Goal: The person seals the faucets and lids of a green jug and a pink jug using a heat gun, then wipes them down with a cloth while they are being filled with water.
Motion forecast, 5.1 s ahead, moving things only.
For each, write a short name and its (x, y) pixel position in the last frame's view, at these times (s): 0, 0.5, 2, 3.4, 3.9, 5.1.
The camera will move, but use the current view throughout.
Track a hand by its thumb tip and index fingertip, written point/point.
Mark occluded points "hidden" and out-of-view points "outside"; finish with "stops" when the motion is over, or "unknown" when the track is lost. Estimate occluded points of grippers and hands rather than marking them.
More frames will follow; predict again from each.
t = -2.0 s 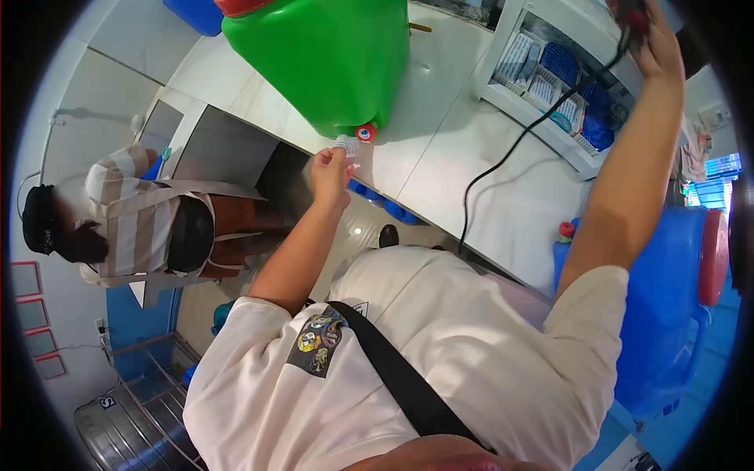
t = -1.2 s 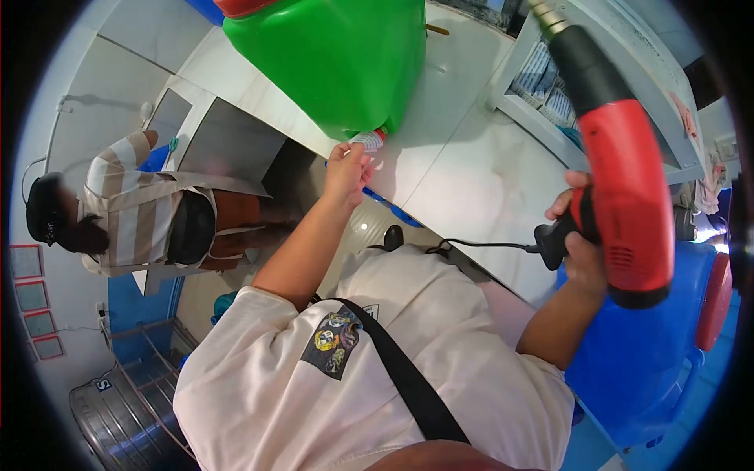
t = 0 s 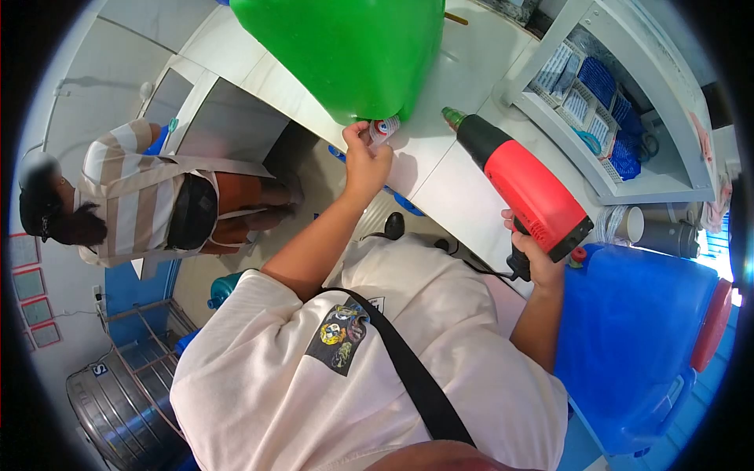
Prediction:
green plastic jug: (348, 51) (348, 51) (348, 51) outside (467, 68) outside
red and black heat gun: (524, 186) (548, 183) (485, 187) (694, 120) stops
large round red lid: hidden hidden hidden outside (514, 145) (510, 130)
left hand: (383, 141)/(365, 126) (384, 140)/(361, 123) (380, 151)/(369, 127) outside (533, 192)/(563, 169) (476, 62)/(480, 48)
right hand: (516, 233)/(518, 207) (534, 234)/(534, 211) (487, 233)/(482, 217) (592, 99)/(601, 87) (545, 142)/(505, 158) (488, 148)/(554, 114)

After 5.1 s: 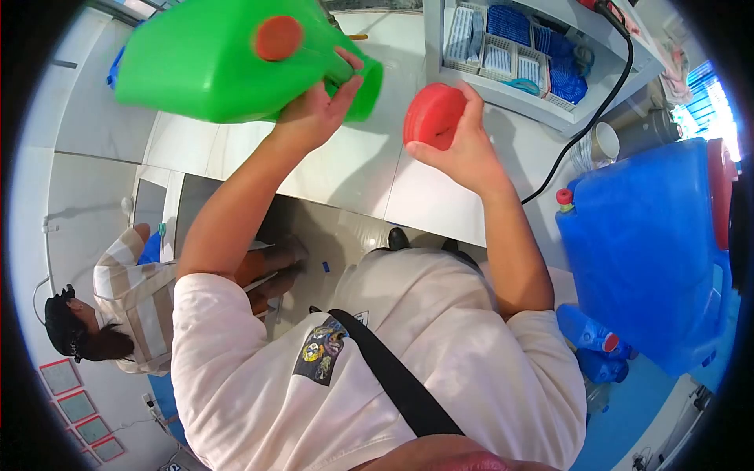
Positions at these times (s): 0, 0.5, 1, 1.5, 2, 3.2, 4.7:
green plastic jug: (236, 65) (255, 89) (259, 105) (251, 122) (264, 105) (243, 83) (244, 67)
large round red lid: (434, 118) (469, 164) (475, 169) stops
left hand: (360, 79)/(357, 65) (141, 28)/(149, 19) (73, 134)/(52, 96) (163, 204)/(132, 159) (218, 129)/(173, 114) (220, 83)/(202, 55) (387, 90)/(368, 45)
right hand: (413, 147)/(463, 81) (438, 174)/(458, 115) (358, 118)/(397, 86) (332, 88)/(345, 70) (552, 31)/(551, 23) (561, 41)/(570, 42) (410, 101)/(421, 75)

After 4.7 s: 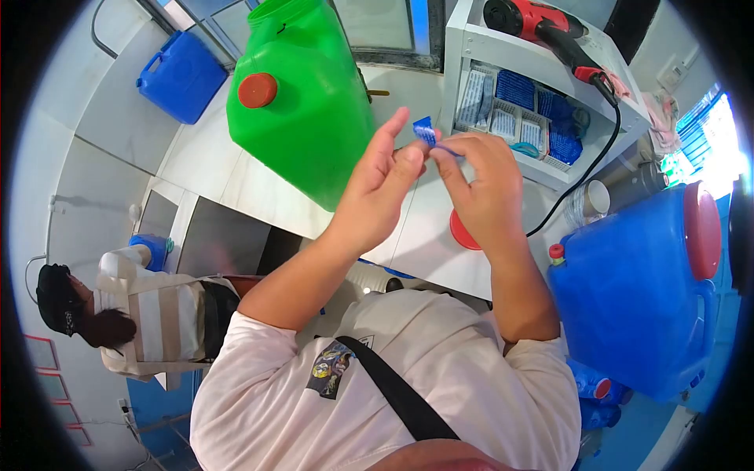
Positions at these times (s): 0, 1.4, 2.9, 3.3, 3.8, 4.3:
red and black heat gun: (536, 24) (522, 19) (562, 122) (566, 119) (534, 144) (477, 128)
small blue shrink seal: (425, 132) (219, 106) (265, 90) (265, 89) (264, 89) (257, 92)
left hand: (420, 152)/(404, 111) (205, 111)/(200, 103) (270, 104)/(262, 58) (266, 110)/(263, 69) (247, 111)/(275, 47) (252, 119)/(264, 45)
right hand: (434, 162)/(445, 143) (542, 33)/(557, 27) (553, 186)/(542, 151) (556, 178)/(547, 138) (541, 207)/(527, 163) (485, 193)/(463, 157)

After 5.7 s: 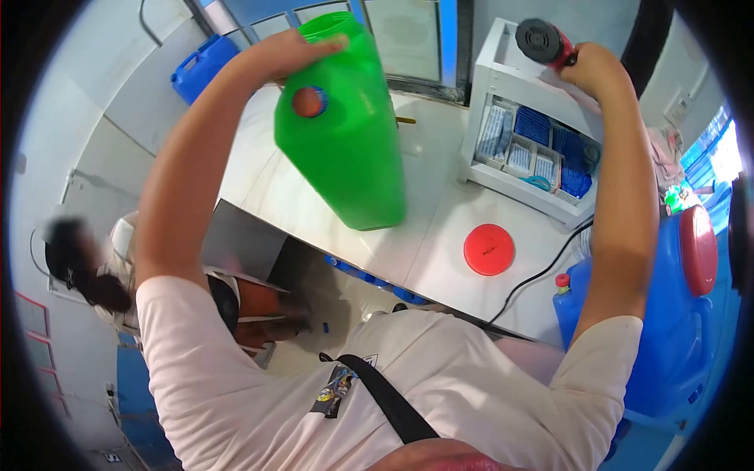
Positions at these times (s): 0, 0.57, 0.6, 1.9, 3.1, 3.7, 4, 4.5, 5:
green plastic jug: (342, 130) (305, 162) (302, 164) (329, 119) (320, 120) stops
large round red lid: (489, 250) (489, 250) (489, 250) (489, 250) (489, 250) (445, 242) (420, 231) (397, 207) (459, 196)
small white printed shrink seal: hidden (376, 214) (371, 220) (388, 189) (380, 200) stops
left hand: (331, 40)/(301, 41) (258, 92)/(262, 65) (260, 90)/(263, 61) (342, 175)/(317, 163) (375, 189)/(386, 203) (440, 227)/(439, 216) (416, 240)/(420, 212) (411, 232)/(411, 209) (463, 219)/(459, 215)
right hand: (561, 71)/(574, 60) (493, 101)/(494, 68) (478, 108)/(477, 76) (409, 215)/(406, 205) (506, 299)/(507, 279) (451, 234)/(464, 204) (491, 146)/(491, 141) (527, 111)/(530, 107) (481, 206)/(487, 205)

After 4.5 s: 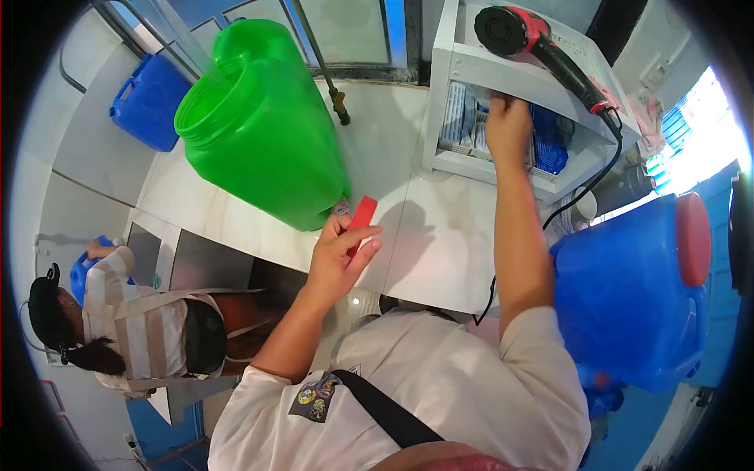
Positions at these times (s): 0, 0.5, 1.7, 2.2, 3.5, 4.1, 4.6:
red and black heat gun: (518, 33) (518, 33) (518, 33) (518, 33) (518, 33) (582, 40) (496, 310)
large round red lid: (360, 221) (427, 200) (417, 223) (407, 216) (395, 229) (376, 185) (367, 146)
large white printed shrink band: hidden (430, 218) (403, 213) (404, 256) (362, 231) (376, 227) (367, 178)
left hand: (380, 251)/(377, 227) (437, 232)/(431, 226) (395, 235)/(408, 205) (359, 233)/(389, 200) (378, 297)/(374, 216) (299, 204)/(349, 174) (292, 173)/(348, 133)
right hand: (495, 92)/(497, 86) (455, 219)/(461, 214) (452, 210)/(445, 210) (466, 204)/(449, 176) (518, 84)/(545, 56) (571, 62)/(570, 50) (518, 329)/(513, 292)

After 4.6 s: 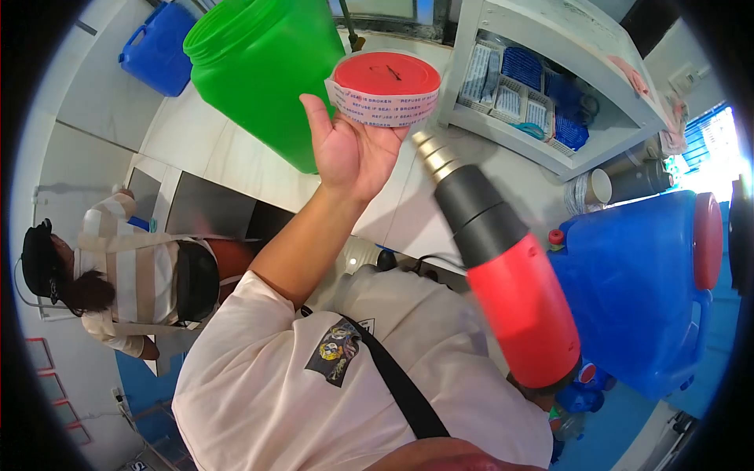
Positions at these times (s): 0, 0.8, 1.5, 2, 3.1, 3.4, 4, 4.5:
red and black heat gun: (507, 271) (522, 246) (559, 232) (557, 219) (543, 247) (569, 209) outside outside
large round red lid: (386, 78) (399, 82) (381, 112) (396, 114) (400, 128) (400, 151) (409, 154) (409, 154)
large white printed shrink band: (383, 108) (402, 113) (400, 164) (395, 94) (408, 91) (405, 176) stops
left hand: (302, 96)/(368, 59) (328, 88)/(385, 60) (315, 93)/(366, 73) (405, 149)/(417, 92) (378, 127)/(378, 127) (381, 158)/(386, 163) outside outside
right hand: (530, 294)/(527, 253) (520, 269)/(502, 273) (562, 303)/(533, 261) (571, 305)/(535, 255) (551, 307)/(529, 268) (574, 274)/(540, 231) (563, 10)/(583, 9) (372, 6)/outside

